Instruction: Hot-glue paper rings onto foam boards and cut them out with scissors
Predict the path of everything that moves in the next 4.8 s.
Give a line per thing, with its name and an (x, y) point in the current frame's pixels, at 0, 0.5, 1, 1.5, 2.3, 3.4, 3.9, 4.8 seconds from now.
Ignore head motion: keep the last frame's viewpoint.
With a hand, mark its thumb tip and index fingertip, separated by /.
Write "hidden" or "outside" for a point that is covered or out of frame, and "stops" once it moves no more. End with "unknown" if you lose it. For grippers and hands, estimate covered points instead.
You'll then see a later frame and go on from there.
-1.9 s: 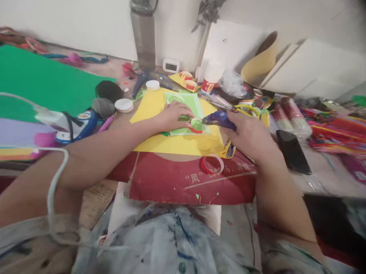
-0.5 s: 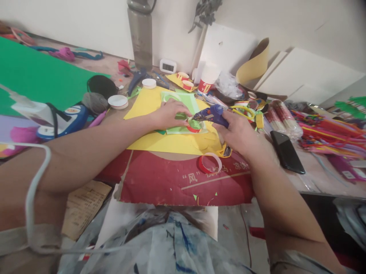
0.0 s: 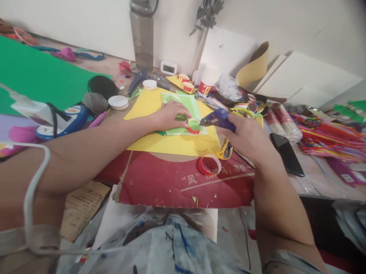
blue hot glue gun: (218, 118) (214, 118) (211, 117) (214, 117) (214, 119) (217, 112) (217, 111) (208, 113)
light green foam board with rings: (180, 114) (180, 114) (180, 114) (180, 114) (180, 114) (175, 113) (170, 113) (170, 117)
red paper ring: (194, 126) (194, 126) (194, 126) (194, 126) (194, 126) (194, 121) stops
left hand: (189, 127)/(190, 121) (189, 127)/(189, 121) (188, 127)/(189, 121) (189, 126)/(188, 120) (188, 126)/(190, 120) (186, 132)/(185, 109) (193, 125)/(194, 101) (195, 123)/(196, 108)
right hand: (220, 128)/(223, 130) (216, 128)/(217, 129) (211, 128)/(216, 129) (213, 126)/(216, 127) (218, 129)/(217, 127) (218, 123)/(216, 118) (218, 122)/(216, 117) (210, 122)/(208, 116)

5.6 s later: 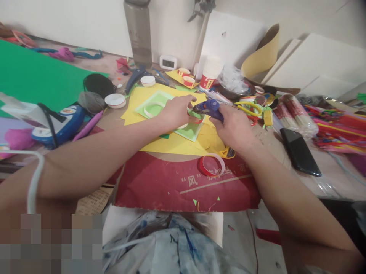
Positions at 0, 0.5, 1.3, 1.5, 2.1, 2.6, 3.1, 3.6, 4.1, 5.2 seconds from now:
blue hot glue gun: (209, 108) (220, 105) (215, 109) (213, 108) (217, 108) (214, 108) (212, 108) (218, 105) (222, 104) (221, 102)
light green foam board with rings: (170, 116) (170, 116) (170, 116) (170, 116) (170, 116) (170, 116) (170, 116) (174, 116) (180, 115) (176, 126)
red paper ring: (196, 117) (196, 117) (196, 117) (196, 117) (196, 117) (196, 117) (196, 117) (196, 116) (192, 102) (192, 113)
left hand: (197, 121)/(197, 103) (195, 120)/(200, 98) (197, 119)/(202, 101) (196, 119)/(201, 100) (197, 119)/(202, 99) (197, 119)/(199, 100) (197, 118)/(199, 98) (188, 103)/(186, 96) (184, 108)/(172, 111) (190, 113)/(191, 102)
right hand: (211, 119)/(211, 115) (220, 117)/(221, 114) (215, 119)/(215, 114) (214, 119)/(214, 114) (216, 119)/(215, 114) (214, 119)/(214, 114) (213, 118)/(212, 114) (217, 117)/(216, 110) (219, 116)/(218, 111) (219, 114)/(218, 105)

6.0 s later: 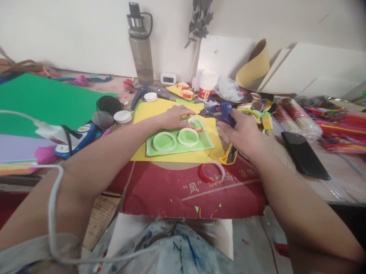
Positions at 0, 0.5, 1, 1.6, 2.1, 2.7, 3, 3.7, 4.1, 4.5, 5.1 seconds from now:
blue hot glue gun: (221, 112) (226, 110) (226, 110) (214, 115) (211, 118) (211, 118) (209, 118) (215, 117) (214, 118) (210, 118) (212, 115)
right hand: (219, 124)/(219, 120) (223, 120)/(224, 119) (222, 121)/(224, 118) (215, 126)/(216, 124) (212, 127)/(211, 123) (213, 127)/(213, 123) (211, 127)/(210, 121) (216, 127)/(215, 124) (216, 128)/(215, 125) (212, 128)/(211, 123) (213, 125)/(211, 121)

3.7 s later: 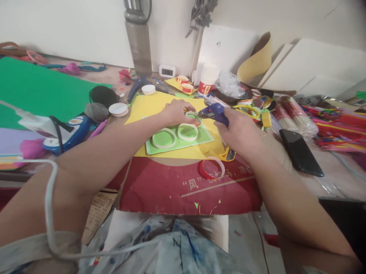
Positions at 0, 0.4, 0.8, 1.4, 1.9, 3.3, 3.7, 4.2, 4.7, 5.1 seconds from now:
blue hot glue gun: (215, 113) (214, 113) (211, 113) (213, 111) (214, 109) (208, 104) (204, 109) (204, 111) (214, 105) (212, 105)
light green foam board with rings: (177, 133) (177, 133) (177, 133) (177, 133) (172, 129) (169, 115) stops
left hand: (197, 124)/(194, 112) (197, 124)/(194, 113) (196, 124)/(194, 113) (195, 124)/(193, 109) (192, 120)/(189, 106) (190, 121)/(189, 104) (191, 122)/(190, 104) (191, 122)/(190, 105) (191, 123)/(195, 102) (194, 124)/(197, 105)
right hand: (217, 123)/(215, 120) (216, 124)/(215, 121) (212, 124)/(211, 119) (213, 121)/(212, 117) (214, 120)/(213, 117) (210, 115)/(208, 110) (208, 118)/(205, 114) (209, 119)/(206, 115) (215, 115)/(215, 112) (214, 118)/(215, 114)

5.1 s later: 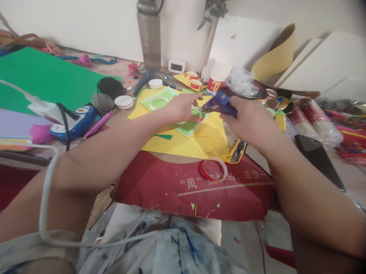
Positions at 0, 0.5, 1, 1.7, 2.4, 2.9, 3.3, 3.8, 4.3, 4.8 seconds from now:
blue hot glue gun: (220, 103) (216, 107) (214, 108) (217, 106) (215, 104) (213, 106) (214, 106) (222, 100) (230, 93) (225, 97)
left hand: (198, 122)/(205, 102) (201, 121)/(206, 104) (201, 122)/(205, 106) (202, 122)/(206, 103) (196, 121)/(202, 98) (192, 121)/(195, 100) (191, 115)/(192, 100) (183, 88)/(182, 89) (207, 180)/(226, 162) (203, 186)/(220, 174)
right hand: (221, 116)/(222, 112) (214, 117)/(215, 113) (215, 118)/(215, 114) (218, 118)/(218, 113) (218, 116)/(216, 109) (217, 118)/(215, 114) (216, 118)/(215, 115) (222, 112)/(222, 110) (227, 106)/(227, 103) (223, 111)/(222, 109)

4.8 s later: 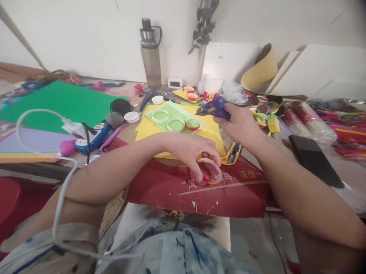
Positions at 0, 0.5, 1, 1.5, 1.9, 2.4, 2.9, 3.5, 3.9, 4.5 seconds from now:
blue hot glue gun: (217, 107) (210, 114) (208, 118) (213, 123) (212, 121) (211, 122) (211, 122) (212, 122) (212, 122) (220, 119)
light green foam board with rings: (174, 119) (174, 119) (174, 119) (174, 119) (174, 119) (174, 119) (174, 119) (174, 119) (178, 134) (192, 133)
red paper ring: (193, 125) (193, 125) (193, 125) (193, 125) (193, 125) (193, 125) (193, 125) (193, 125) (197, 137) (210, 128)
red paper ring: (208, 171) (173, 100) (174, 112) (175, 120) (172, 115) (173, 118) (177, 120) (178, 122) (178, 124) (186, 127)
left hand: (201, 185)/(216, 174) (176, 106)/(174, 99) (177, 117)/(174, 108) (175, 125)/(176, 114) (173, 121)/(172, 107) (171, 113)/(169, 113) (175, 114)/(173, 115) (176, 118)/(174, 115) (167, 117)/(168, 114) (167, 124)/(169, 118)
right hand: (216, 119)/(216, 117) (211, 123)/(211, 121) (209, 127)/(211, 127) (213, 132)/(218, 134) (213, 129)/(217, 131) (212, 130)/(216, 131) (212, 129)/(218, 132) (211, 129)/(216, 132) (214, 129)/(217, 132) (223, 126)/(222, 125)

